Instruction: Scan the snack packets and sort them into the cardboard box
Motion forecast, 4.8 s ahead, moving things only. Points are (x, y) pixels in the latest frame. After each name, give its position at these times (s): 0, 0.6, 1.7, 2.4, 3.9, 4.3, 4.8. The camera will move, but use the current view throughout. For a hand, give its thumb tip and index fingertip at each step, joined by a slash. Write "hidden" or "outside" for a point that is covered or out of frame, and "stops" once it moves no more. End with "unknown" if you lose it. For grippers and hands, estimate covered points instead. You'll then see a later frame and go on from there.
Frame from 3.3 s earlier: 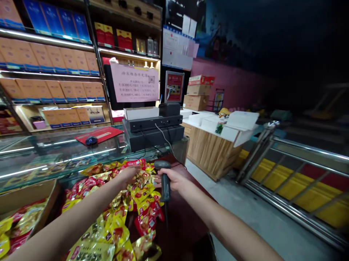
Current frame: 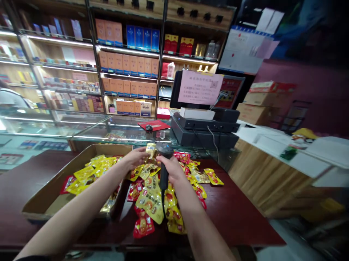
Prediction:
black handheld barcode scanner: (173, 172) (173, 174) (205, 178) (184, 177) (149, 165) (214, 185) (217, 196)
gold foil snack packet: (151, 152) (75, 196) stops
yellow snack packet: hidden hidden (177, 167) (169, 162) hidden hidden hidden
left hand: (152, 155)/(152, 150) (159, 165)/(158, 154) (181, 160)/(177, 157) (173, 158)/(167, 156) (136, 152)/(132, 148) (193, 173)/(189, 170) (193, 191)/(193, 182)

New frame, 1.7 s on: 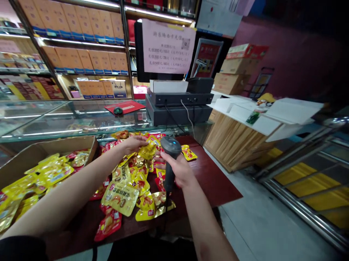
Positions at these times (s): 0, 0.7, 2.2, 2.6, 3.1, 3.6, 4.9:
black handheld barcode scanner: (171, 160) (146, 165) (94, 162) (181, 166) (187, 173) (168, 155) (138, 157)
yellow snack packet: (146, 152) (135, 149) hidden hidden hidden hidden hidden
yellow snack packet: hidden hidden hidden (164, 168) (165, 168) (153, 150) (129, 128)
left hand: (150, 143)/(146, 140) (139, 143)/(132, 142) (79, 146)/(77, 141) (159, 157)/(157, 153) (163, 173)/(166, 163) (159, 157)/(158, 154) (129, 131)/(129, 128)
right hand: (160, 154)/(161, 152) (134, 159)/(137, 164) (74, 162)/(81, 156) (172, 162)/(172, 158) (180, 166)/(181, 164) (160, 151)/(159, 148) (128, 157)/(130, 160)

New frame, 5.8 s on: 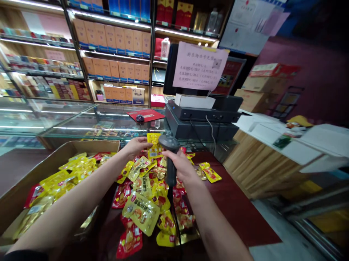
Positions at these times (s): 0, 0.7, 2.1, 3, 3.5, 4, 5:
black handheld barcode scanner: (171, 156) (113, 156) (204, 214) (173, 179) (170, 168) (165, 156) (161, 157)
yellow snack packet: (154, 144) (66, 199) (66, 199) hidden hidden hidden hidden
gold foil snack packet: hidden hidden (170, 188) (155, 142) (157, 139) (148, 132) (149, 132)
left hand: (154, 145)/(153, 142) (84, 146)/(88, 142) (166, 183)/(165, 181) (158, 145)/(155, 144) (161, 141)/(158, 140) (149, 134)/(146, 133) (150, 134)/(148, 132)
right hand: (161, 153)/(162, 151) (102, 152)/(103, 150) (194, 218)/(190, 214) (162, 176)/(165, 183) (160, 167)/(164, 173) (159, 159)/(158, 159) (155, 160)/(153, 157)

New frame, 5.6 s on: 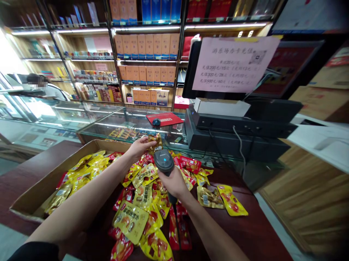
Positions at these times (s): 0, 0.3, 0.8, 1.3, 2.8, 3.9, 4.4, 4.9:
black handheld barcode scanner: (166, 170) (166, 169) (163, 172) (97, 170) (190, 175) (174, 179) (176, 179) (178, 178)
gold foil snack packet: (155, 141) (155, 144) (145, 162) (72, 175) hidden hidden hidden hidden
pale yellow snack packet: hidden hidden hidden (162, 180) (175, 173) (161, 155) (162, 156) (165, 157)
left hand: (157, 143)/(157, 139) (156, 142)/(156, 139) (145, 151)/(147, 155) (71, 146)/(88, 154) (176, 172)/(175, 168) (162, 160)/(163, 158) (164, 161)/(164, 159) (167, 160)/(167, 159)
right hand: (158, 172)/(159, 167) (158, 172)/(160, 166) (153, 171)/(153, 166) (84, 174)/(88, 169) (183, 171)/(181, 169) (163, 180)/(163, 174) (164, 179)/(165, 179) (166, 177)/(166, 174)

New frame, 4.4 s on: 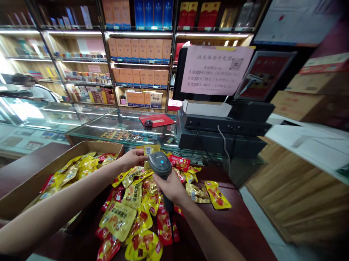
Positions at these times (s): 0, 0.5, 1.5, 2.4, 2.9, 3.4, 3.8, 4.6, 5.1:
black handheld barcode scanner: (162, 174) (164, 173) (164, 173) (106, 166) (175, 176) (173, 178) (176, 171) (172, 174) (170, 174)
pale yellow snack packet: (151, 154) (154, 155) (147, 162) (85, 167) (85, 167) (85, 167) (85, 167) hidden hidden
gold foil snack packet: hidden hidden hidden hidden hidden (155, 183) (152, 169) (156, 143) (155, 145)
left hand: (153, 158)/(154, 157) (155, 157)/(156, 157) (147, 163)/(149, 159) (84, 149)/(92, 148) (153, 167)/(156, 166) (159, 191)/(162, 180) (158, 175)/(159, 167) (157, 145)/(159, 143) (156, 146)/(158, 143)
right hand: (151, 175)/(153, 175) (153, 173)/(153, 170) (154, 171)/(155, 167) (95, 165)/(98, 162) (166, 173)/(165, 169) (167, 175)/(166, 172) (170, 169)/(169, 166) (162, 175)/(166, 179) (161, 175)/(165, 178)

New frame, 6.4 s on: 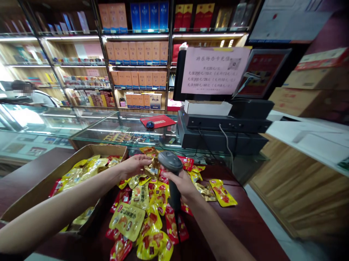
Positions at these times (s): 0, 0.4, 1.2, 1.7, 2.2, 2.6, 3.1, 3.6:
black handheld barcode scanner: (172, 173) (116, 161) (147, 162) (187, 174) (177, 171) (175, 166) (187, 164) (188, 164)
gold foil snack packet: (153, 167) (103, 161) hidden hidden hidden hidden hidden hidden
red snack packet: hidden hidden hidden (168, 175) (167, 173) (163, 162) (171, 157) (171, 156)
left hand: (154, 162)/(153, 163) (102, 155)/(104, 155) (118, 153)/(121, 149) (169, 167)/(168, 164) (172, 164)/(170, 163) (166, 162)/(164, 157) (170, 163)/(169, 157) (172, 157)/(169, 156)
right hand: (163, 173)/(163, 169) (104, 162)/(107, 158) (139, 159)/(139, 155) (181, 170)/(180, 168) (172, 169)/(172, 168) (169, 164)/(168, 162) (180, 162)/(179, 160) (182, 161)/(180, 157)

